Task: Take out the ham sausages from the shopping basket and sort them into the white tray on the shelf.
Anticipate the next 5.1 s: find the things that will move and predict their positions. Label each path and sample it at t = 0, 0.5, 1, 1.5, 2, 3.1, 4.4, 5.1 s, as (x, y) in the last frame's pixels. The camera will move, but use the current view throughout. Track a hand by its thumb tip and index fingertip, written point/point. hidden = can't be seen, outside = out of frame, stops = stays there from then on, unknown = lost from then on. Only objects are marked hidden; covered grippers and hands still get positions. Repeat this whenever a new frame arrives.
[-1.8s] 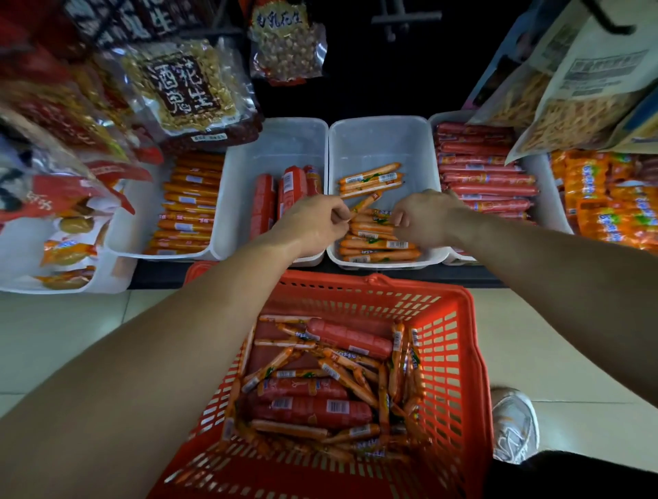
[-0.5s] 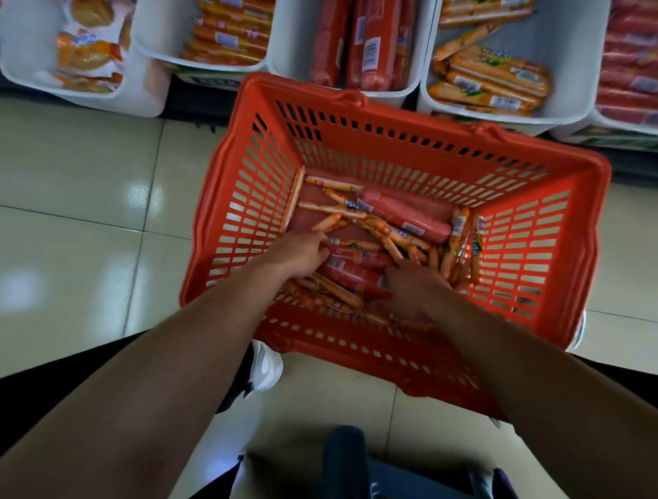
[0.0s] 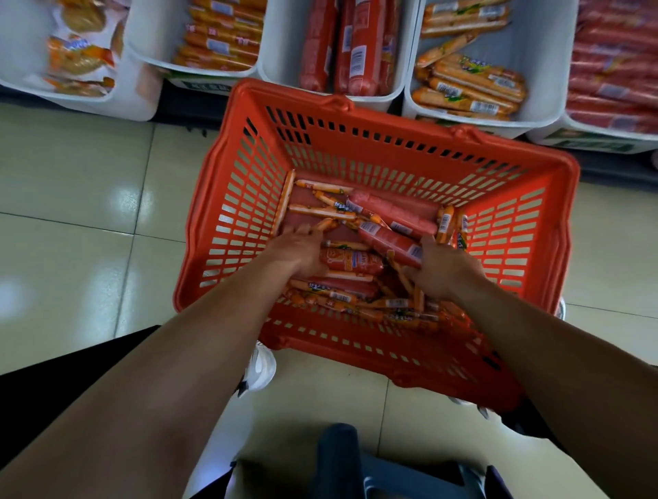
thick red ham sausage: (396, 245) (393, 253) (409, 201) (415, 58) (378, 12) (387, 17) (388, 42) (388, 42)
thick red ham sausage: (342, 260) (340, 265) (300, 208) (237, 70) (263, 27) (304, 5) (305, 33) (305, 33)
left hand: (331, 271)/(326, 226) (335, 281)/(329, 248) (279, 240)/(272, 193) (218, 106)/(186, 72) (247, 42)/(221, 31) (303, 13)/outside (320, 270)/(321, 240) (329, 290)/(325, 262)
right hand: (401, 267)/(424, 244) (397, 278)/(412, 254) (409, 235)/(424, 190) (404, 95)/(435, 67) (367, 45)/(375, 15) (331, 36)/(361, 30) (394, 232)/(405, 199) (390, 243)/(413, 232)

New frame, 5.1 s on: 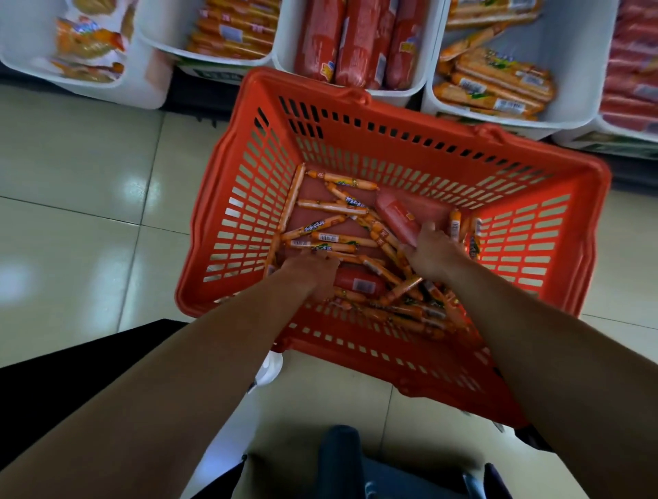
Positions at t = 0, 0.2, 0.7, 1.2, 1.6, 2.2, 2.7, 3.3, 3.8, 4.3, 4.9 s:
thick red ham sausage: (402, 220) (406, 229) (410, 220) (439, 81) (412, 7) (390, 44) stops
thick red ham sausage: (350, 279) (351, 282) (330, 248) (315, 89) (325, 43) (342, 19) (336, 32) stops
bunch of thin orange sausages: hidden hidden hidden hidden hidden hidden (444, 240) (444, 240) (422, 233) (393, 243) (382, 245)
left hand: (336, 290)/(333, 261) (341, 304)/(332, 260) (322, 269)/(305, 246) (308, 109)/(291, 107) (320, 38)/(289, 40) (340, 12)/outside (316, 200)/(314, 174) (325, 269)/(306, 219) (322, 272)/(312, 237) (335, 275)/(324, 246) (330, 289)/(326, 253)
right hand: (401, 244)/(425, 233) (400, 250)/(427, 238) (402, 245)/(420, 218) (440, 106)/(470, 90) (403, 17)/(434, 7) (415, 77)/(417, 70) (449, 172)/(445, 155) (415, 256)/(464, 218) (411, 245)/(452, 216) (387, 267)/(402, 223) (373, 283)/(396, 235)

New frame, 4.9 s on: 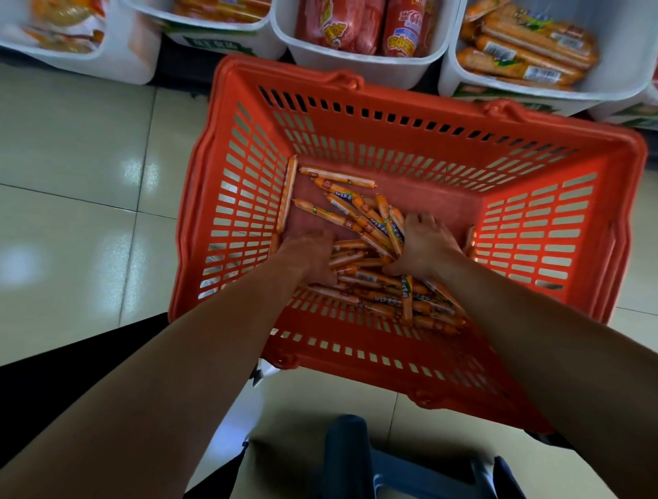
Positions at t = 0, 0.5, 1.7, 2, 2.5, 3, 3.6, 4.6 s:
bunch of thin orange sausages: (393, 231) (396, 236) outside outside outside (500, 21) (486, 12) (554, 52)
bunch of thin orange sausages: (342, 255) (341, 261) (270, 93) outside outside outside outside outside
left hand: (337, 279)/(333, 241) (333, 282)/(329, 249) (257, 154)/(233, 102) (310, 15)/outside outside outside outside outside
right hand: (383, 273)/(408, 221) (376, 261)/(398, 230) (579, 35)/outside outside (526, 1)/outside (496, 54)/outside (458, 34)/(491, 18) (612, 4)/outside

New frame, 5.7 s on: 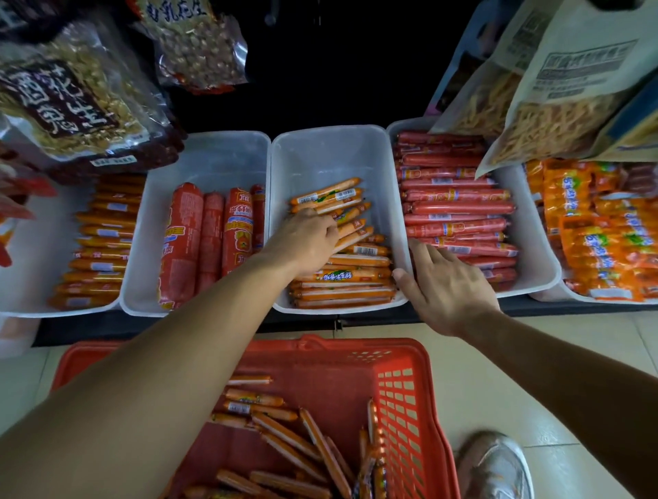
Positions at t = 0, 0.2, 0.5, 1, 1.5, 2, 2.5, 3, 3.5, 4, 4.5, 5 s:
bunch of thin orange sausages: hidden hidden hidden hidden hidden hidden (324, 444) (324, 444) (324, 444) (293, 449) (271, 467) (294, 460)
left hand: (337, 225)/(334, 232) (332, 221)/(336, 222) (366, 223)/(354, 208) (355, 234)/(344, 195) (359, 234)/(351, 195) (364, 232)/(355, 200) (306, 279)/(294, 229) outside/(196, 460) outside/(181, 450) outside/(193, 463) outside/(212, 466) outside/(237, 440)
right hand: (397, 267)/(408, 245) (397, 267)/(408, 243) (397, 268)/(408, 243) (397, 266)/(408, 240) (395, 267)/(407, 241) (398, 268)/(409, 242) (387, 265)/(407, 233) (287, 485)/(303, 406) (310, 494)/(369, 423) outside/(309, 420) outside/(257, 447) outside/(303, 432)

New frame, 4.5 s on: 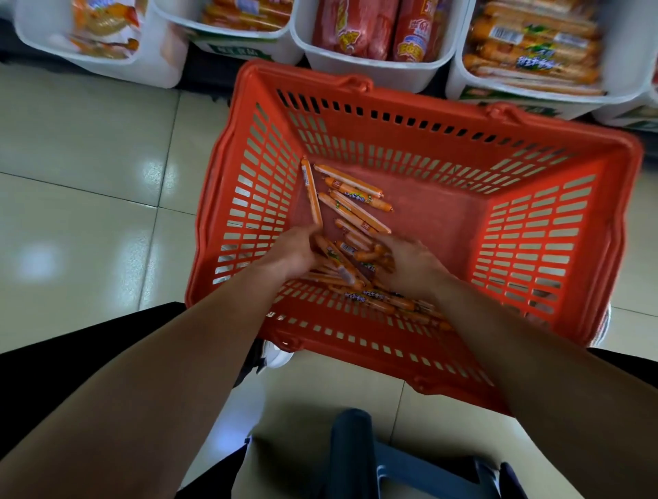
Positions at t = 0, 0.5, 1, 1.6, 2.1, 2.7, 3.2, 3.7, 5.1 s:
bunch of thin orange sausages: (372, 254) (389, 257) (387, 255) (398, 259) (411, 232) (426, 202) (590, 20) (508, 24) (540, 58)
bunch of thin orange sausages: (331, 262) (350, 267) (355, 263) (355, 268) (382, 267) (349, 239) (375, 84) outside outside
left hand: (331, 261)/(327, 236) (344, 279)/(350, 223) (351, 281)/(358, 231) (354, 273)/(350, 246) (372, 280)/(367, 259) (346, 258)/(332, 222) (384, 111)/(355, 84) (407, 19)/(390, 5) (589, 26)/outside
right hand: (375, 272)/(370, 231) (385, 301)/(408, 234) (385, 296)/(400, 247) (401, 289)/(404, 258) (411, 267)/(416, 246) (433, 250)/(446, 221) (599, 108)/(630, 39) (519, 65)/outside (642, 44)/(640, 63)

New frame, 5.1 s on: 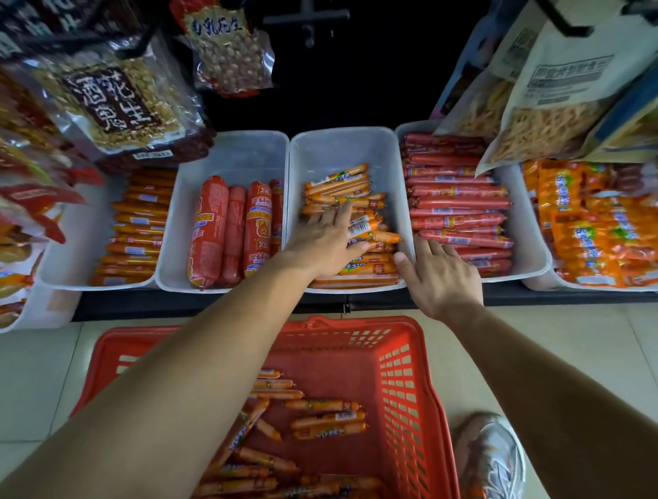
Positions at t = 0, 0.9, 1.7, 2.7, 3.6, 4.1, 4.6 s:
bunch of thin orange sausages: (362, 227) (363, 219) (364, 207) (326, 234) hidden hidden hidden
bunch of thin orange sausages: (327, 419) (327, 419) (327, 419) (327, 419) (310, 433) (250, 379) (243, 388)
bunch of thin orange sausages: (233, 419) (233, 419) (233, 419) (233, 419) (233, 392) (232, 400) (226, 409)
left hand: (367, 241)/(346, 199) (351, 220)/(351, 186) (359, 217)/(361, 193) (229, 383)/(240, 368) (248, 417)/(228, 392) (227, 418)/(201, 393) (223, 408)/(212, 398)
right hand: (399, 251)/(416, 251) (398, 252)/(416, 247) (397, 253)/(415, 248) (367, 329)/(373, 294) (315, 447)/(319, 422) (259, 399)/(264, 368) (245, 427)/(255, 361)

